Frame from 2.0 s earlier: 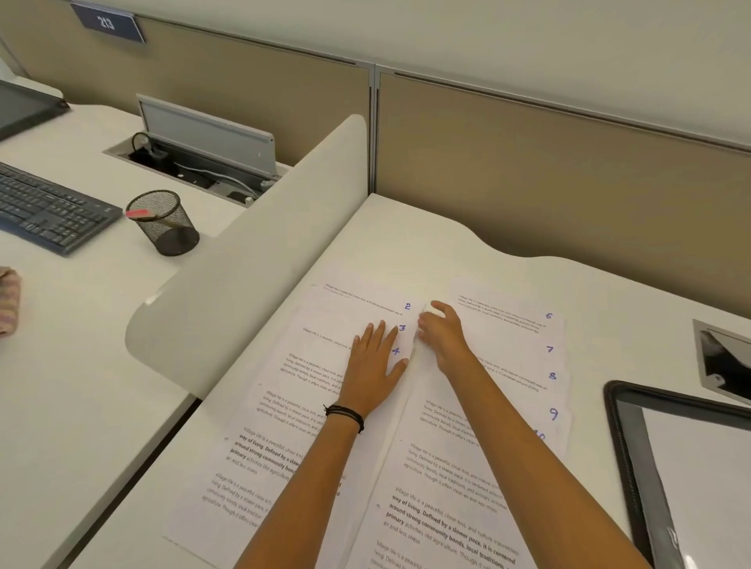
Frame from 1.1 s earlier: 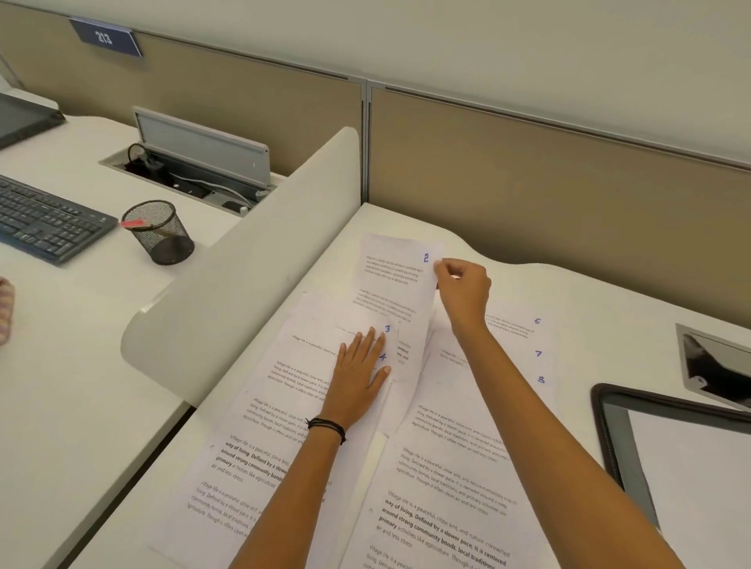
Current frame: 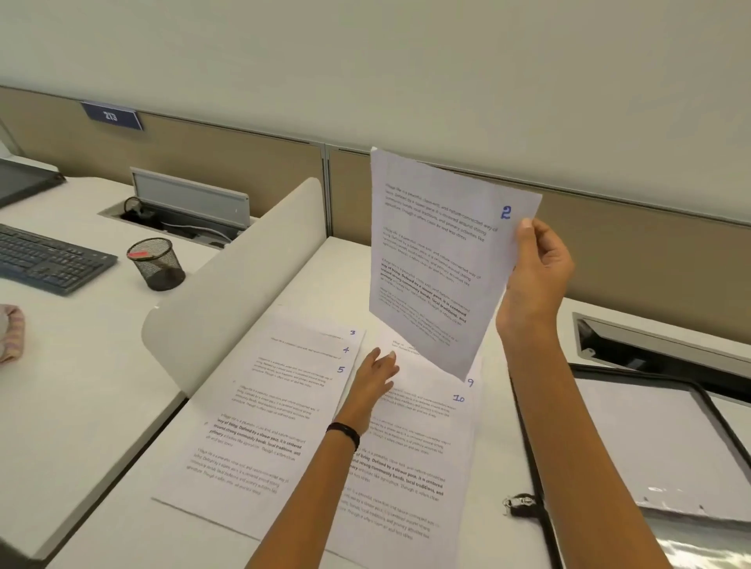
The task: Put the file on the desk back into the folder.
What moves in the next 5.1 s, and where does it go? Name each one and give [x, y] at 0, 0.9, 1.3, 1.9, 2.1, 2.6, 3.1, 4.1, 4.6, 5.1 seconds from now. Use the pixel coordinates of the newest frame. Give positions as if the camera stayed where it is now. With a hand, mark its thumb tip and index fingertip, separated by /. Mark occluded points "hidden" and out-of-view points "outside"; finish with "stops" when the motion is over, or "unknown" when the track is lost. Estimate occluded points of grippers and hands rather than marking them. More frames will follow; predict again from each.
printed sheet numbered 2: [437, 263] [596, 392] [703, 459] outside outside outside outside outside outside outside
left hand: [394, 355]/[382, 347] [460, 426]/[459, 422] [526, 460]/[530, 454] [614, 509]/[614, 503] [662, 533]/[661, 529] outside outside outside outside outside
right hand: [524, 222]/[514, 224] outside outside outside outside outside outside outside outside outside

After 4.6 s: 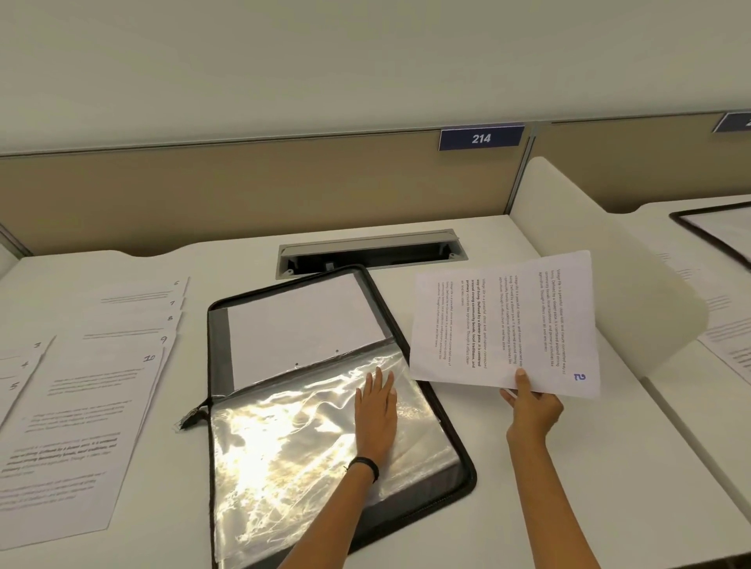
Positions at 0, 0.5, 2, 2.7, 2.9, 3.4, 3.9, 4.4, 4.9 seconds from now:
printed sheet numbered 2: [505, 325] [487, 345] [476, 384] [494, 389] [495, 389] [496, 386] [493, 387] [495, 388] [499, 391]
left hand: [392, 386]/[389, 366] [401, 392]/[385, 365] [413, 389]/[408, 369] [398, 366]/[392, 345] [401, 361]/[389, 345] [396, 359]/[391, 345] [397, 356]/[393, 343] [409, 364]/[398, 348] [403, 363]/[404, 373]
right hand: [520, 370]/[540, 366] [512, 385]/[525, 379] [529, 392]/[578, 378] [422, 345]/[419, 333] [420, 341]/[416, 334] [410, 345]/[411, 345] [406, 359]/[409, 355] [404, 372]/[408, 359] [405, 371]/[406, 353]

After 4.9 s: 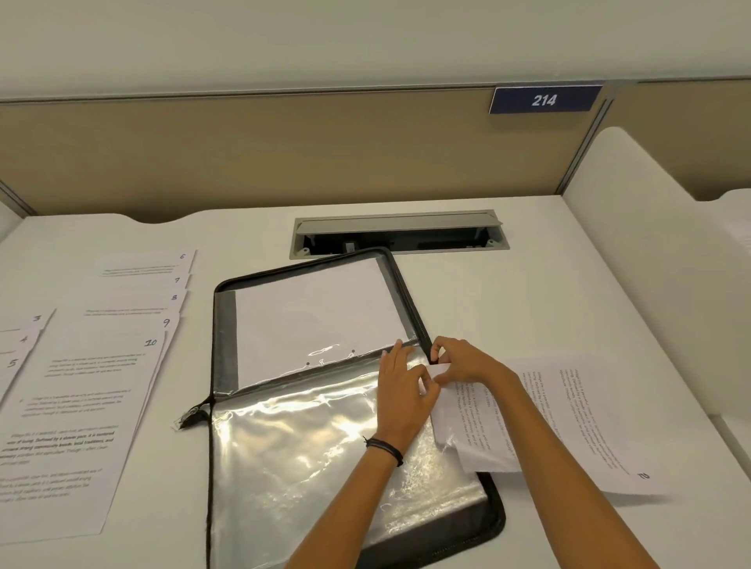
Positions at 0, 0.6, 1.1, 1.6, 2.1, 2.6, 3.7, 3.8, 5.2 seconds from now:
printed sheet numbered 2: [540, 420] [522, 402] [519, 398] [523, 398] [512, 403] [508, 397] [459, 394] [453, 397] [361, 427]
clear plastic sleeve: [334, 461] [334, 461] [334, 461] [334, 461] [334, 461] [334, 461] [351, 461] [349, 462] [345, 449]
left hand: [429, 375]/[429, 386] [424, 376]/[423, 354] [430, 383]/[425, 353] [434, 388]/[426, 356] [441, 398]/[429, 360] [444, 399]/[430, 360] [252, 409]/[237, 386] [237, 422]/[224, 400] [222, 469]/[208, 473]
right hand: [429, 383]/[432, 361] [413, 362]/[425, 337] [433, 393]/[426, 389] [454, 420]/[433, 399] [535, 374]/[536, 358] [560, 372]/[586, 361] [547, 363]/[543, 359] [539, 363]/[535, 365] [439, 389]/[440, 407]

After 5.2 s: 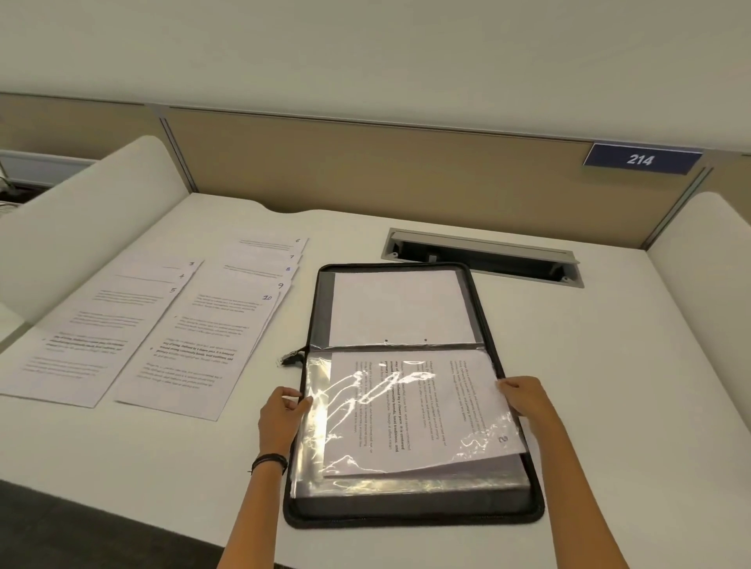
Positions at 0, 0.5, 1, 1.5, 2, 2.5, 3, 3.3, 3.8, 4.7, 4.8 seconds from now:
printed sheet numbered 2: [417, 411] [418, 411] [422, 411] [414, 373] [425, 317] [419, 317] stops
clear plastic sleeve: [407, 414] [407, 414] [410, 412] [405, 373] [413, 315] stops
left hand: [310, 400]/[300, 399] [311, 388]/[306, 391] [304, 382]/[300, 382] [293, 343]/[307, 376] [311, 330]/[327, 329] [319, 354]/[328, 347] [254, 334]/[264, 325] [198, 336]/[204, 322] [157, 326]/[145, 311] [165, 323]/[149, 315] [167, 321]/[149, 316]
right hand: [499, 385]/[499, 398] [493, 397]/[496, 410] [496, 388]/[496, 402] [501, 356]/[494, 360] [501, 316]/[483, 308] [391, 323]/[419, 320] [345, 358]/[353, 338] [295, 352]/[296, 334] [229, 342]/[229, 323] [169, 295]/[170, 297] [164, 291]/[175, 288]

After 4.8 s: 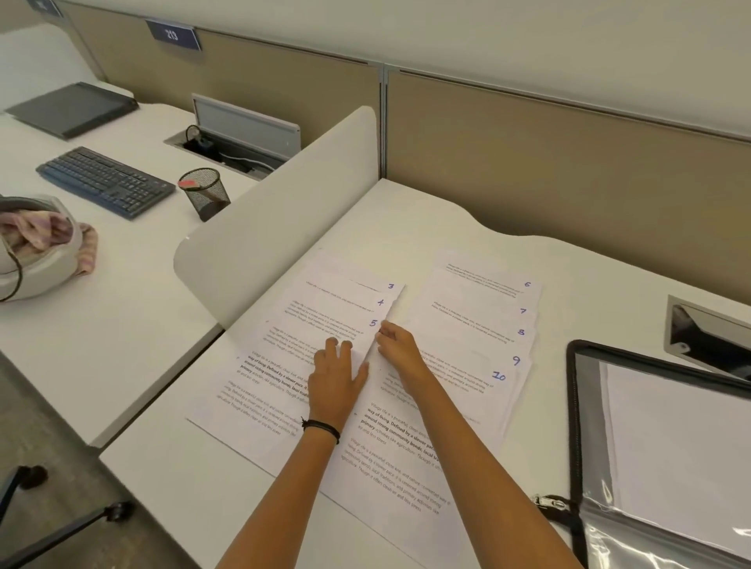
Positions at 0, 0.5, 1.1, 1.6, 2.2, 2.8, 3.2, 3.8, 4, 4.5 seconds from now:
printed sheet numbered 3: [360, 282] [359, 289] [364, 293] [407, 305] [496, 298] [560, 344] [672, 411] outside outside outside
left hand: [364, 369]/[346, 357] [351, 363]/[344, 358] [347, 370]/[346, 345] [354, 355]/[343, 337] [428, 377]/[419, 372] [493, 427]/[464, 399] [551, 456]/[534, 423] [692, 542]/[685, 511] outside/[739, 548] outside
right hand: [376, 338]/[380, 327] [382, 340]/[373, 323] [381, 333]/[371, 325] [433, 305]/[429, 297] [541, 311]/[540, 303] [662, 418]/[718, 386] outside outside outside outside

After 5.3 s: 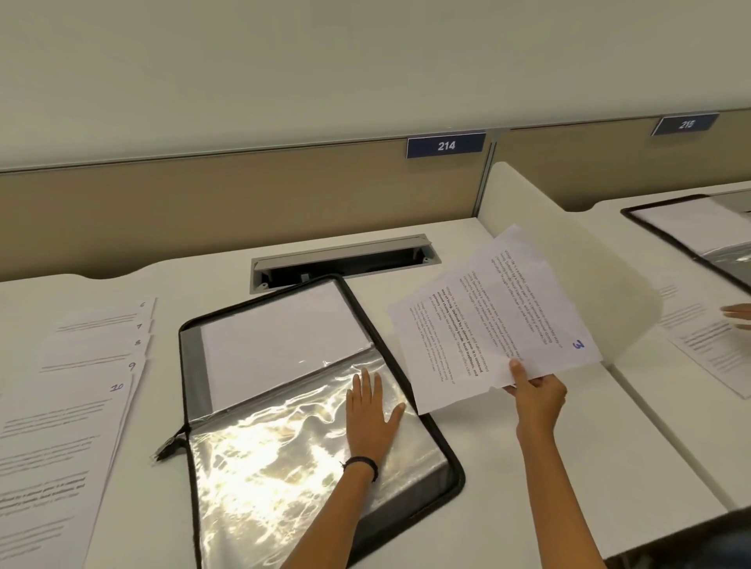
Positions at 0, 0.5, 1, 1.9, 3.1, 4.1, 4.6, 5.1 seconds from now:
printed sheet numbered 3: [490, 325] [498, 318] [479, 318] [465, 363] [464, 387] [466, 381] stops
left hand: [403, 394]/[378, 383] [387, 396]/[377, 373] [389, 387]/[375, 368] [383, 384]/[373, 361] [397, 399]/[378, 369] [373, 365]/[373, 369] [376, 362]/[375, 366] [381, 369]/[379, 374]
right hand: [512, 362]/[520, 358] [509, 359]/[523, 351] [489, 360]/[501, 352] [486, 395]/[497, 376] [446, 391]/[439, 370] [396, 380]/[380, 377] [382, 374]/[372, 355] [390, 383]/[384, 397]

